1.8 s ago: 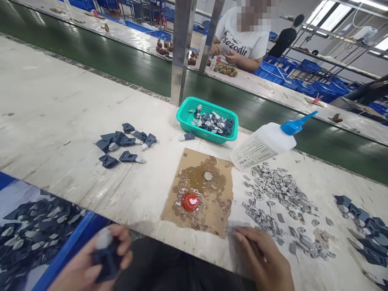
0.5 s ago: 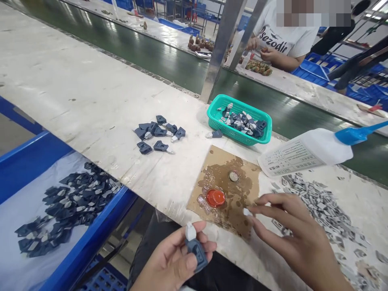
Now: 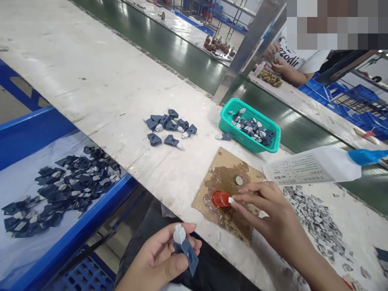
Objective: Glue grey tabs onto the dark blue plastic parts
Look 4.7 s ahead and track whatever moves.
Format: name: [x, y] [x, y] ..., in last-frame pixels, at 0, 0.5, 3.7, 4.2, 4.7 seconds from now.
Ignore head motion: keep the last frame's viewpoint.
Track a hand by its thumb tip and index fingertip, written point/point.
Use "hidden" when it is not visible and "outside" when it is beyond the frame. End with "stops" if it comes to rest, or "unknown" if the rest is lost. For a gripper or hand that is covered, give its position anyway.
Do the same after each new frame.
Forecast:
dark blue plastic part with grey tip: [186, 251] [182, 238] hidden hidden hidden
dark blue plastic part with grey tip: [173, 142] [173, 142] hidden [168, 214] [165, 220]
small grey tab: hidden hidden [275, 248] [256, 220] [228, 197]
left hand: [186, 252]/[191, 227] [183, 236]/[184, 218] unknown
right hand: [237, 202]/[234, 200] [235, 204]/[230, 201] [287, 258]/[284, 249] [262, 224]/[261, 221] [232, 199]/[228, 199]

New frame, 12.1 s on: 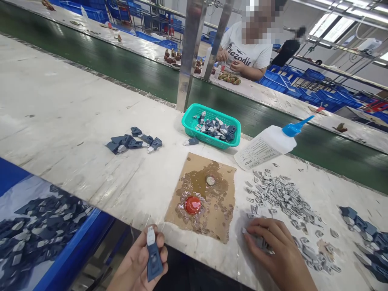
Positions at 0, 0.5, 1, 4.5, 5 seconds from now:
small grey tab: [244, 230] [198, 206] [193, 207] hidden hidden
right hand: [249, 234]/[249, 233] [202, 206]/[202, 208] [199, 208]/[197, 209] [252, 245]/[250, 235] [245, 244]/[246, 236]

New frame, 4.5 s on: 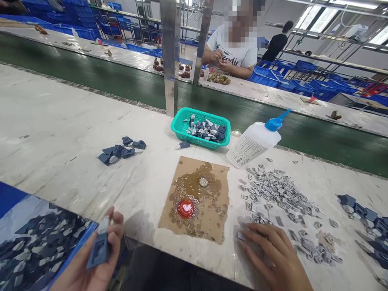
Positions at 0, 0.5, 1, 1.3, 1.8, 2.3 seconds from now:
dark blue plastic part with grey tip: hidden hidden hidden [123, 283] [118, 284] [137, 268]
small grey tab: [241, 236] [236, 238] [227, 232] [188, 211] [184, 212] [183, 214]
right hand: [246, 243]/[243, 234] [239, 243]/[241, 235] [229, 236]/[231, 233] [191, 210]/[193, 213] [187, 211]/[189, 213] [186, 217]/[186, 217]

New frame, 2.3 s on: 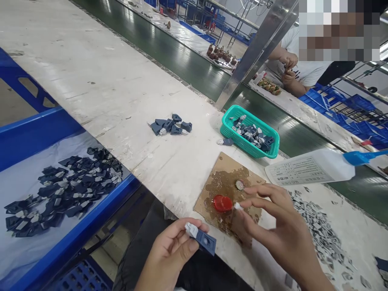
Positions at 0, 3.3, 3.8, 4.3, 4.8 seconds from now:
small grey tab: hidden [273, 244] [273, 241] [274, 235] [231, 203]
right hand: [242, 210]/[241, 210] [281, 261]/[276, 250] [279, 252]/[278, 243] [276, 241]/[276, 239] [235, 203]/[232, 206]

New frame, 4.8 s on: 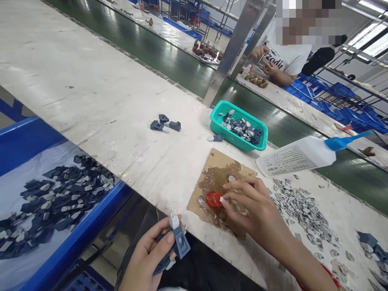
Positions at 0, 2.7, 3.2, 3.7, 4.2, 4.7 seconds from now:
handful of dark blue plastic parts: [177, 242] hidden hidden [198, 245] [174, 244] [165, 248]
small grey tab: hidden [281, 255] [258, 232] [259, 234] [222, 195] [222, 199]
right hand: [226, 199]/[224, 202] [292, 272]/[288, 266] [267, 244]/[260, 234] [263, 243]/[263, 238] [228, 198]/[226, 196] [225, 202]/[223, 199]

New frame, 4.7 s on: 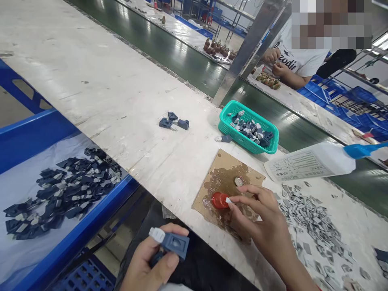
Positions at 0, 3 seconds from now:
right hand: [232, 204]/[230, 200] [286, 259]/[281, 249]

